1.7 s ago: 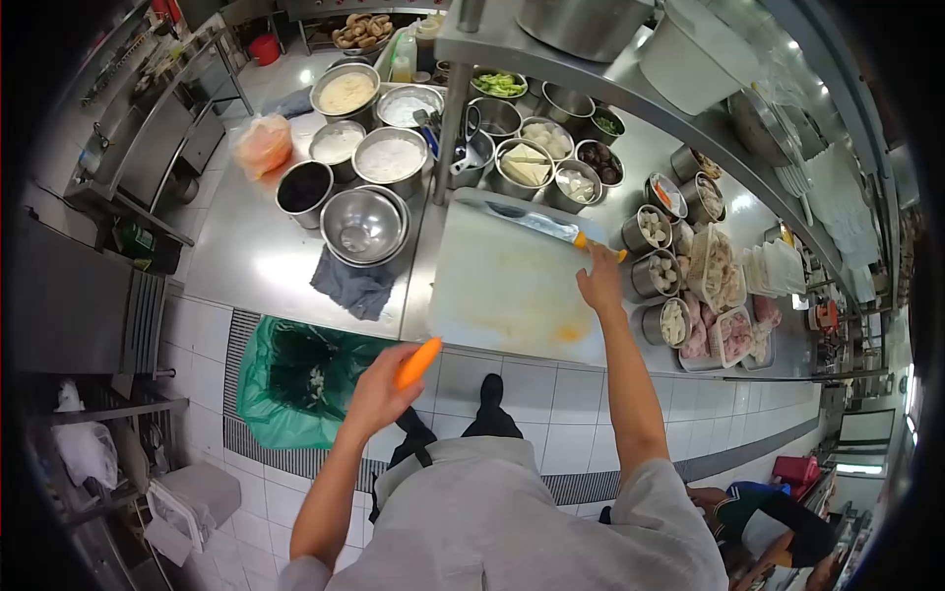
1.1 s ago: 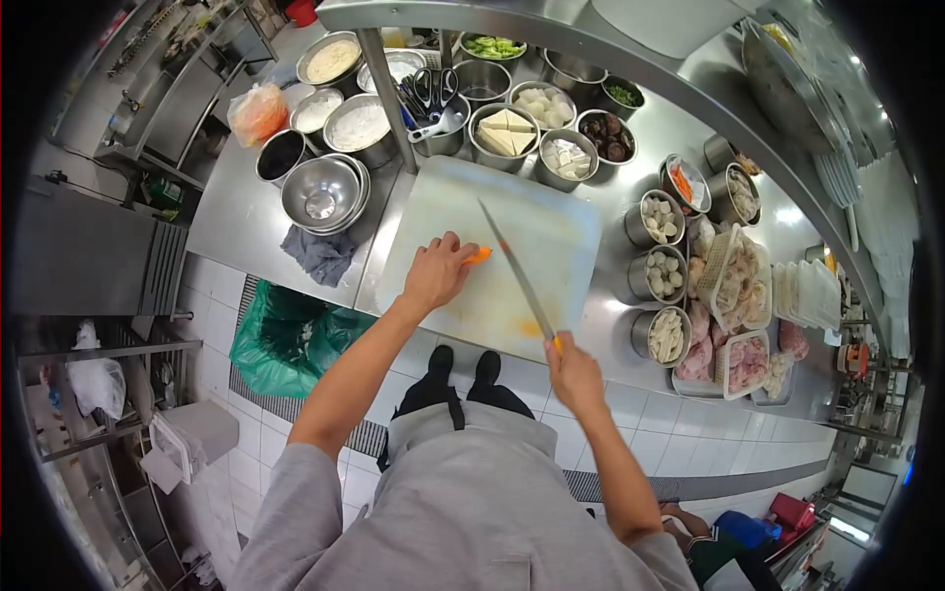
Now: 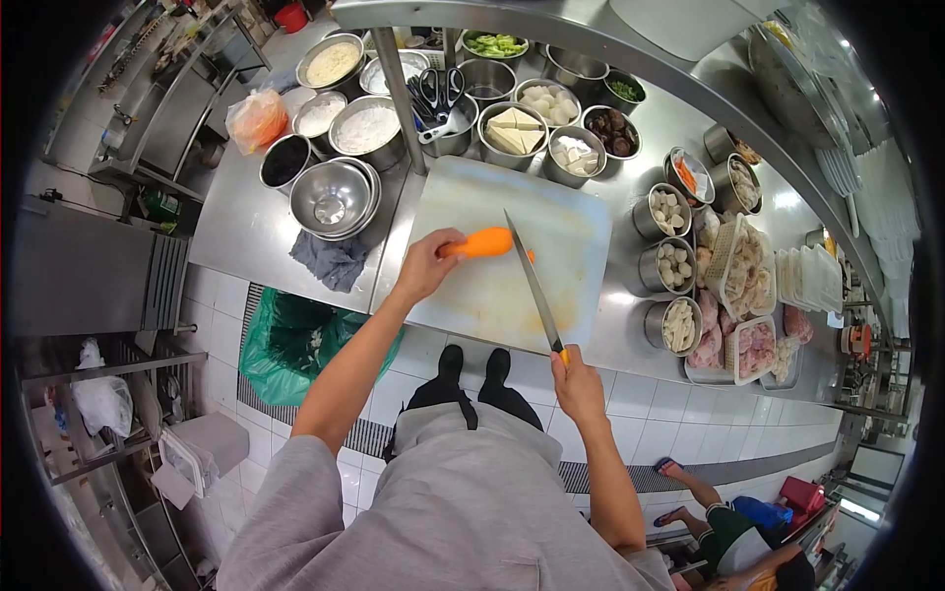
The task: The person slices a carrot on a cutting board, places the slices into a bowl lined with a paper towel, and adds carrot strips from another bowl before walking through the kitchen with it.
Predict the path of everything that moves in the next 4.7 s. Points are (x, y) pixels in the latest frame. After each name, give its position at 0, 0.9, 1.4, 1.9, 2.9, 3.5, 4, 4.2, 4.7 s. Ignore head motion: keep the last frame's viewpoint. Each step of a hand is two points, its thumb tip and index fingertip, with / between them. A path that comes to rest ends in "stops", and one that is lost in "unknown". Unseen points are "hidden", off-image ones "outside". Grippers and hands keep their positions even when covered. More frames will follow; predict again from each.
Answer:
peeled carrot: (480, 244) (499, 236) (495, 232) (492, 241) (450, 233) (459, 228) (516, 260) (516, 253) (514, 266)
long knife with yellow handle: (539, 298) (538, 300) (528, 275) (528, 299) (574, 311) (570, 307) (568, 305) (566, 302) (555, 294)
left hand: (460, 260)/(460, 238) (496, 250)/(500, 237) (495, 244)/(499, 230) (486, 257)/(491, 230) (452, 317)/(449, 309) (459, 258)/(448, 228) (517, 268)/(516, 243) (523, 263)/(523, 237) (518, 276)/(518, 246)
right hand: (553, 358)/(565, 356) (557, 366)/(570, 368) (546, 333)/(559, 336) (541, 352)/(554, 351) (584, 361)/(590, 368) (579, 361)/(588, 360) (577, 363)/(586, 365) (577, 361)/(586, 363) (573, 354)/(581, 359)

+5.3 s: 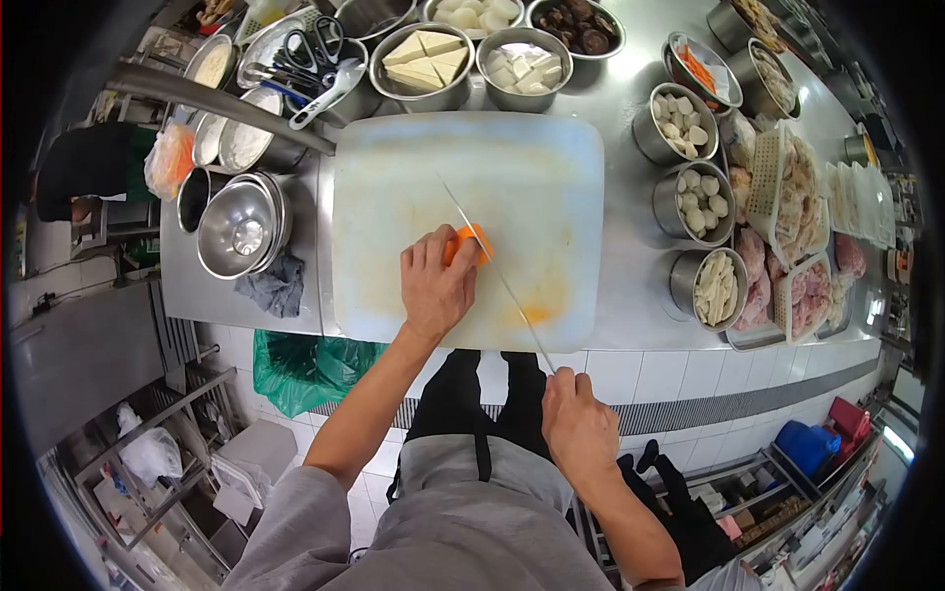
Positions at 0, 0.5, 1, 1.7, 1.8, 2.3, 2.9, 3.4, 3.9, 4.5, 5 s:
long knife with yellow handle: (511, 295) (522, 315) (504, 264) (513, 288) (506, 275) (504, 273) (526, 317) (501, 261) (519, 302) (509, 278) (500, 269)
right hand: (548, 387)/(563, 389) (565, 418)/(579, 420) (536, 337)/(551, 337) (553, 382)/(568, 384) (543, 363)/(558, 365) (541, 357)/(555, 355) (567, 403)/(583, 407) (535, 332)/(549, 332) (560, 389)/(575, 393) (549, 356)/(564, 356) (541, 353)/(554, 355)

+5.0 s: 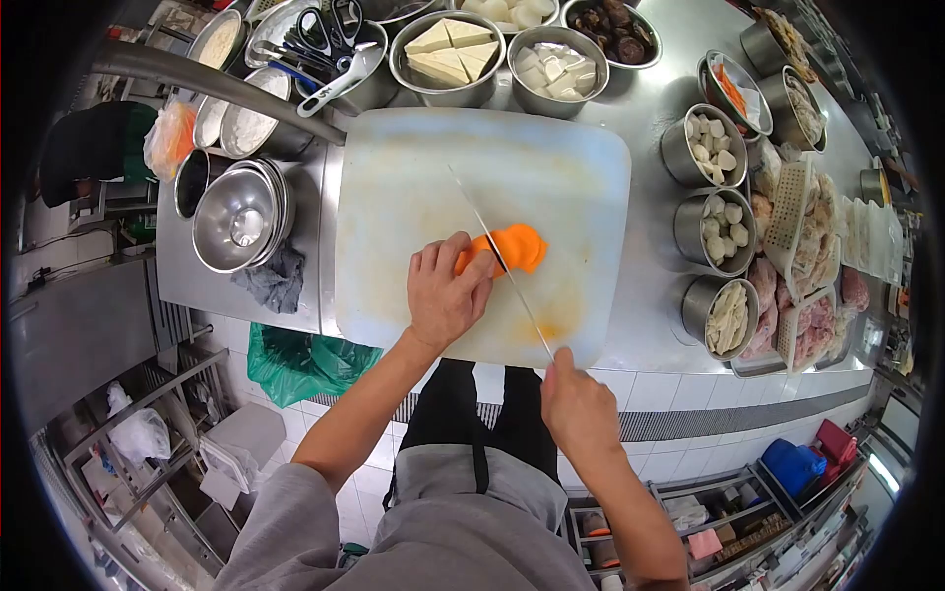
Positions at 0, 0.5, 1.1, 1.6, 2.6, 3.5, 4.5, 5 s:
long knife with yellow handle: (514, 282) (521, 304) (515, 274) (525, 318) (525, 319) (518, 276) (508, 270) (519, 325)
right hand: (549, 373)/(563, 375) (558, 399)/(574, 402) (545, 349)/(559, 350) (564, 411)/(579, 417) (562, 412)/(576, 417) (548, 362)/(562, 360) (538, 339)/(552, 340) (553, 419)/(568, 426)

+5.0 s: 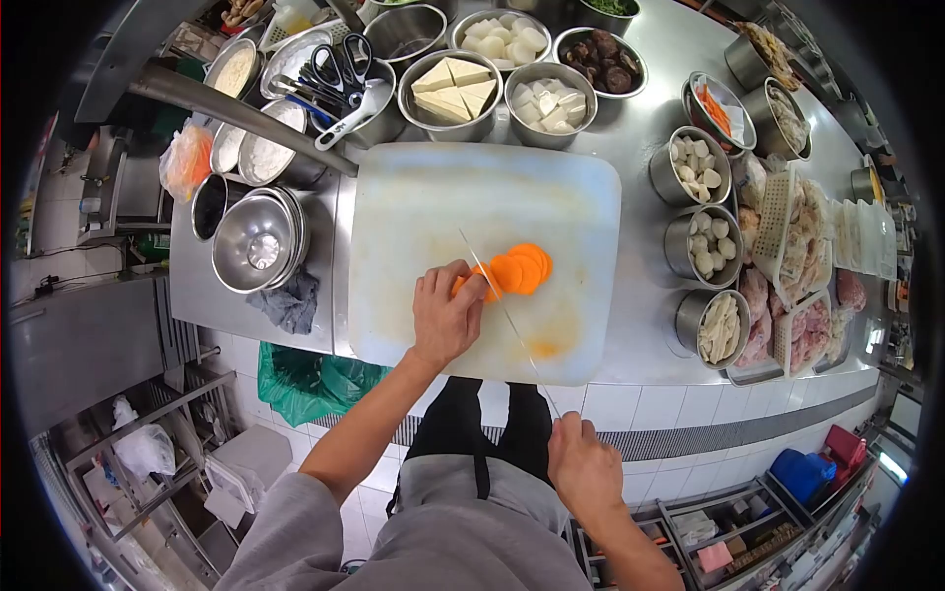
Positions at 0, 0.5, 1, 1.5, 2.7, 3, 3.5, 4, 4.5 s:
long knife with yellow handle: (521, 343) (518, 320) (536, 296) (518, 334) (514, 325) (501, 298) (516, 329) (511, 307) (526, 347)
right hand: (555, 429)/(570, 435) (543, 389)/(557, 391) (564, 381)/(578, 387) (556, 422)/(570, 428) (551, 410)/(567, 415) (534, 371)/(548, 374) (552, 409)/(569, 416) (540, 375)/(554, 378) (561, 428)/(575, 434)

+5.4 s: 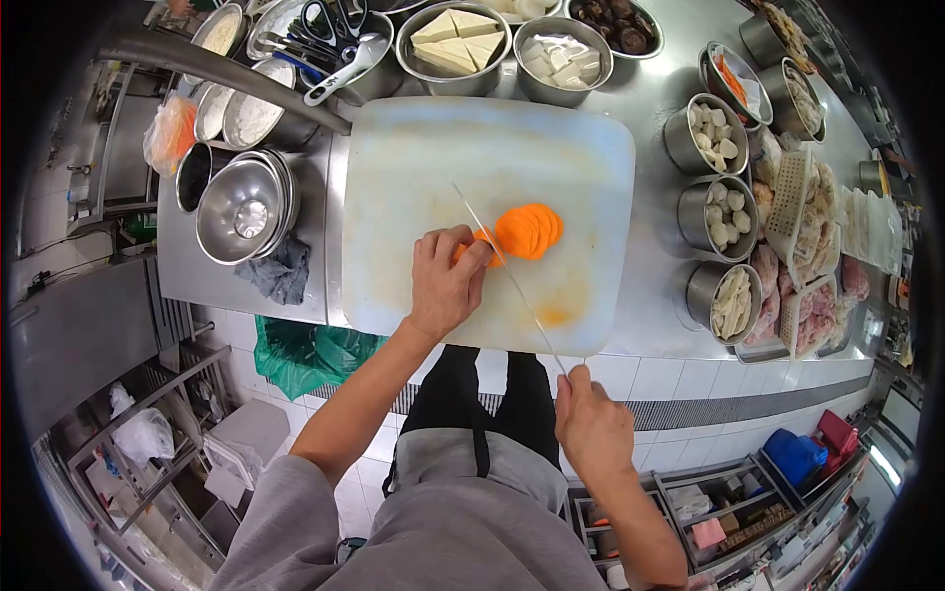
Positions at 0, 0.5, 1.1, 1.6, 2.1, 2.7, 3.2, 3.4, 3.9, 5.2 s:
long knife with yellow handle: (524, 300) (529, 294) (530, 316) (521, 263) (524, 306) (520, 261) (521, 300) (510, 280) (514, 281) (518, 302)
right hand: (561, 384)/(578, 391) (562, 373)/(576, 378) (569, 409)/(584, 415) (546, 328)/(557, 328) (569, 400)/(583, 404) (546, 332)/(559, 332) (558, 388)/(574, 391) (545, 363)/(559, 368) (550, 358)/(567, 360) (556, 394)/(572, 401)

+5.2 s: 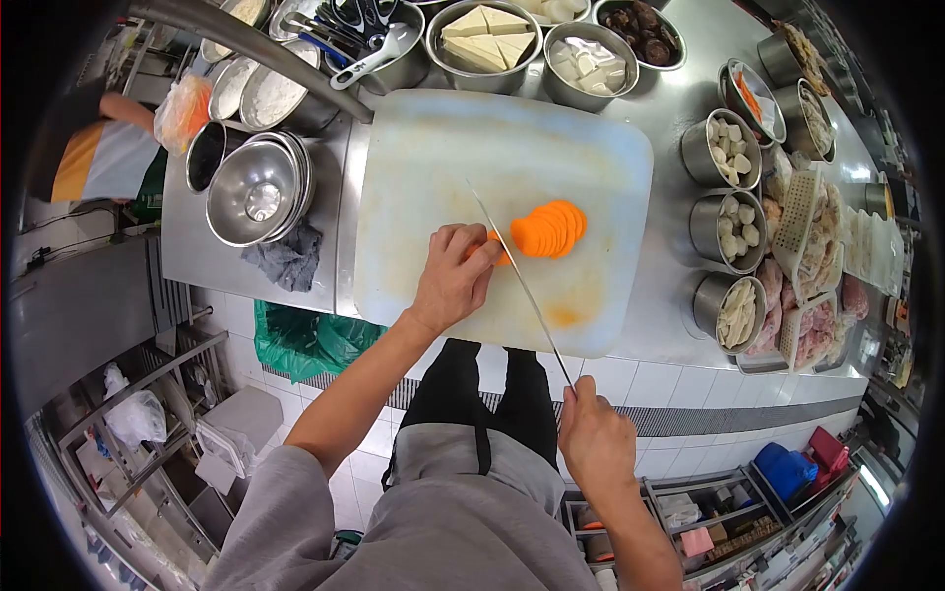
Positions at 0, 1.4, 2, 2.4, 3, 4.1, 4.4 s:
long knife with yellow handle: (533, 300) (532, 303) (525, 273) (528, 305) (529, 267) (526, 298) (533, 312)
right hand: (567, 394)/(582, 401) (568, 394)/(583, 404) (555, 342)/(568, 348) (560, 388)/(576, 395) (554, 350)/(566, 354) (562, 381)/(578, 389) (568, 395)/(583, 404)

